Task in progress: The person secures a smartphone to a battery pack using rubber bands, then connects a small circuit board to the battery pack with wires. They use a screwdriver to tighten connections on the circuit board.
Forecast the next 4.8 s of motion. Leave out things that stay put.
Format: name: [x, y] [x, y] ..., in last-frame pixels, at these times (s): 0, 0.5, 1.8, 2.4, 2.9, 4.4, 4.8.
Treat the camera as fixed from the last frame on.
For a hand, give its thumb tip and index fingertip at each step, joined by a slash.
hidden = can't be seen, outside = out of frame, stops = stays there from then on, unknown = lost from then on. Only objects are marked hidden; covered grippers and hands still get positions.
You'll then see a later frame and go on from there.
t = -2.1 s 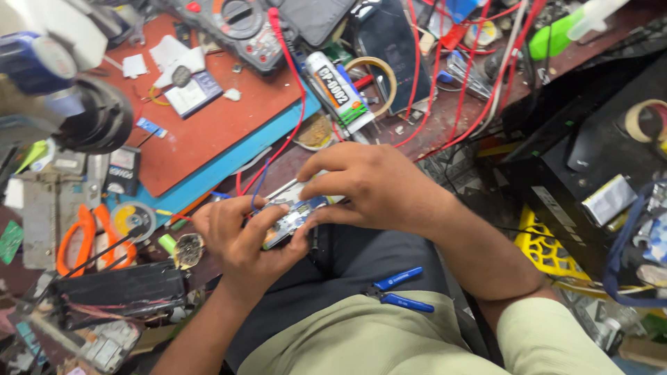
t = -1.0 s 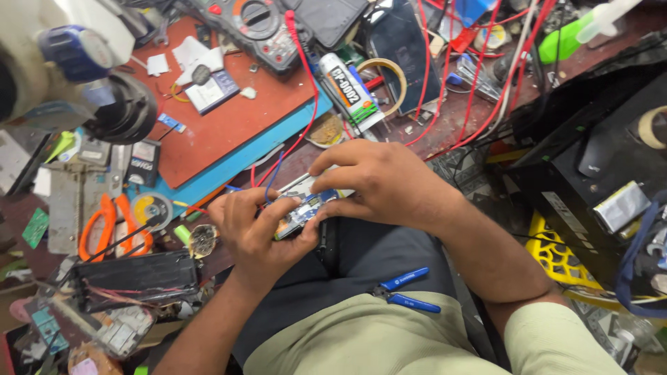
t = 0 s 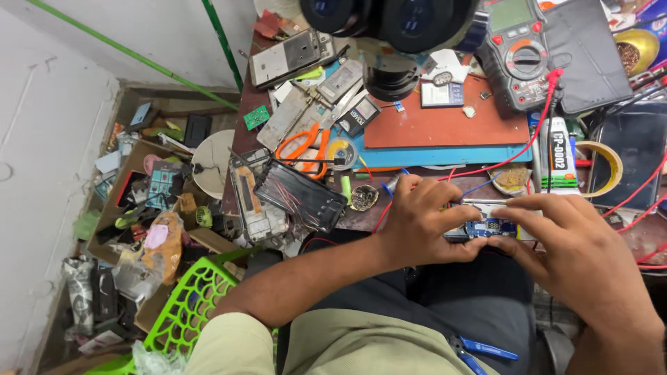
blue circuit board wired to a battery pack: [486, 226] [490, 222] [501, 240] [496, 231] [482, 229] [495, 235] [496, 240]
left hand: [481, 243]/[473, 216] [484, 238]/[475, 212] [494, 256]/[485, 232] [489, 247]/[479, 222] [473, 242]/[466, 219] [485, 252]/[477, 226] [485, 256]/[478, 230]
right hand: [494, 243]/[501, 202] [498, 235]/[502, 194] outside [660, 81]/outside unknown

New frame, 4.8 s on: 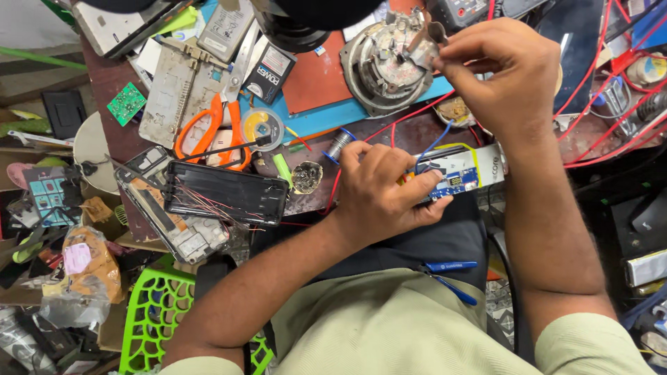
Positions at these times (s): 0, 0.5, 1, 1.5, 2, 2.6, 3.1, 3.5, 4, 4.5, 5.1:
right hand: [444, 59]/[449, 52] [422, 71]/[418, 54] [417, 93]/[415, 84] [496, 103]/[505, 93] [486, 180]/[487, 169] [502, 190]/[483, 171] [511, 199]/[483, 174] [512, 192]/[479, 168] [483, 177]/[489, 168] [482, 175]/[491, 166] [495, 178]/[489, 165]

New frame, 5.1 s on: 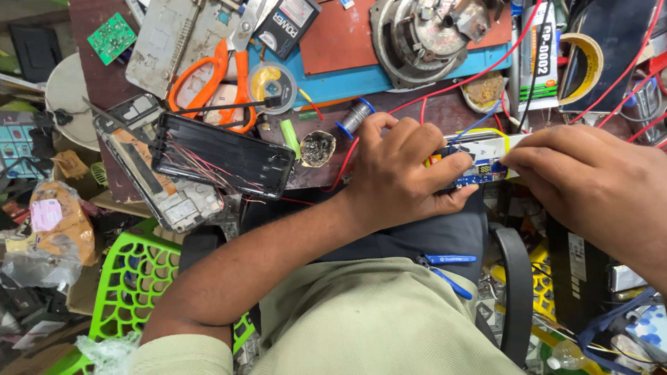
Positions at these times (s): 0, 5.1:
blue circuit board wired to a battery pack: [483, 172] [457, 177]
left hand: [473, 188]/[461, 163] [449, 194]/[440, 163]

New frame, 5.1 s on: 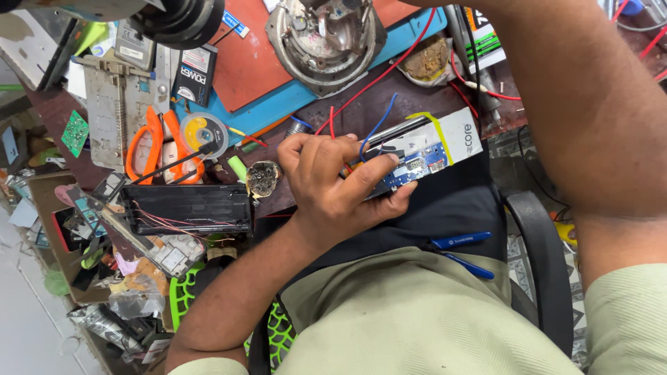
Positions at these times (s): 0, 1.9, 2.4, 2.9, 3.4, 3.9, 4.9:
blue circuit board wired to a battery pack: [415, 168] [420, 162] [435, 155] [446, 154] [440, 153] [433, 157] [434, 159]
round metal speaker with scraps on its magnet: [326, 39] [326, 39] [326, 39] [341, 21] [356, 3] [346, 37] [388, 9]
left hand: [413, 186]/[390, 159] [415, 183]/[393, 160] [429, 175]/[408, 155] [443, 174]/[422, 151] [437, 176]/[415, 153] [430, 176]/[410, 155] [430, 180]/[409, 157]

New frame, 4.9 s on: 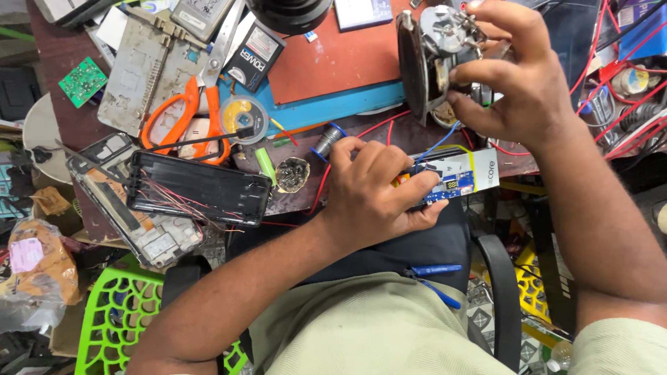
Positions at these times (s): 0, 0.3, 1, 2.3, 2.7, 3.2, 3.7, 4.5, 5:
blue circuit board wired to a battery pack: [450, 186] [449, 186] [451, 185] [439, 183] [437, 188] [437, 190] [440, 189] [440, 144] [439, 144]
round metal speaker with scraps on its magnet: [438, 57] [441, 65] [398, 45] [360, 83] stops
tiny metal part: hidden hidden hidden hidden [481, 174] [461, 183] [464, 176] [476, 158] [471, 157]
left hand: [442, 205]/[430, 181] [442, 207]/[430, 183] [443, 203]/[429, 181] [431, 199]/[418, 177] [426, 201]/[416, 180] [431, 206]/[413, 183] [432, 205]/[417, 182] [420, 158]/[405, 162] [422, 174]/[415, 160]
right hand: [453, 91]/[461, 72] [455, 91]/[467, 77] [413, 70]/[412, 54] [528, 89]/[527, 81] [492, 175]/[500, 152] [475, 187]/[484, 169] [476, 179]/[487, 162] [480, 169]/[516, 164] [475, 169]/[511, 163]

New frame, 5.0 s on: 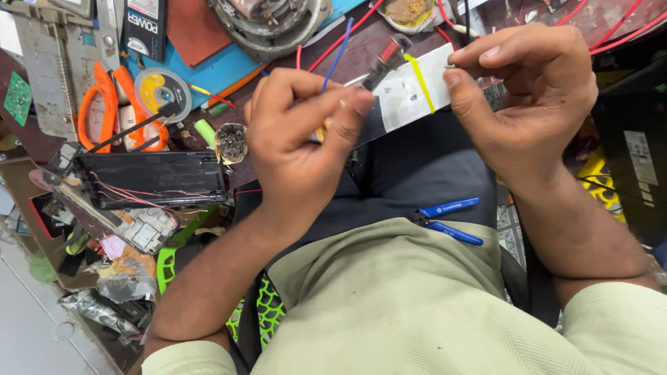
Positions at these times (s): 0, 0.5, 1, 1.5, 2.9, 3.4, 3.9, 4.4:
blue circuit board wired to a battery pack: [384, 63] [391, 104] [392, 111] [396, 116] [405, 116] [406, 116] [403, 116] [408, 113]
tiny metal part: [449, 66] [443, 89] [447, 90] [436, 95] [428, 97] hidden hidden hidden
left hand: [370, 108]/[360, 92] [401, 139]/[374, 103] [393, 132]/[374, 105] [401, 134]/[375, 108] [409, 135]/[380, 110] [410, 136]/[381, 110] [408, 132]/[381, 107] [420, 131]/[386, 99]
right hand: [458, 80]/[501, 59] [444, 85]/[456, 82] [450, 91]/[462, 78] [451, 96]/[458, 55] [451, 103]/[436, 85] [454, 102]/[444, 83] [436, 100]/[446, 88] [450, 83]/[458, 79]

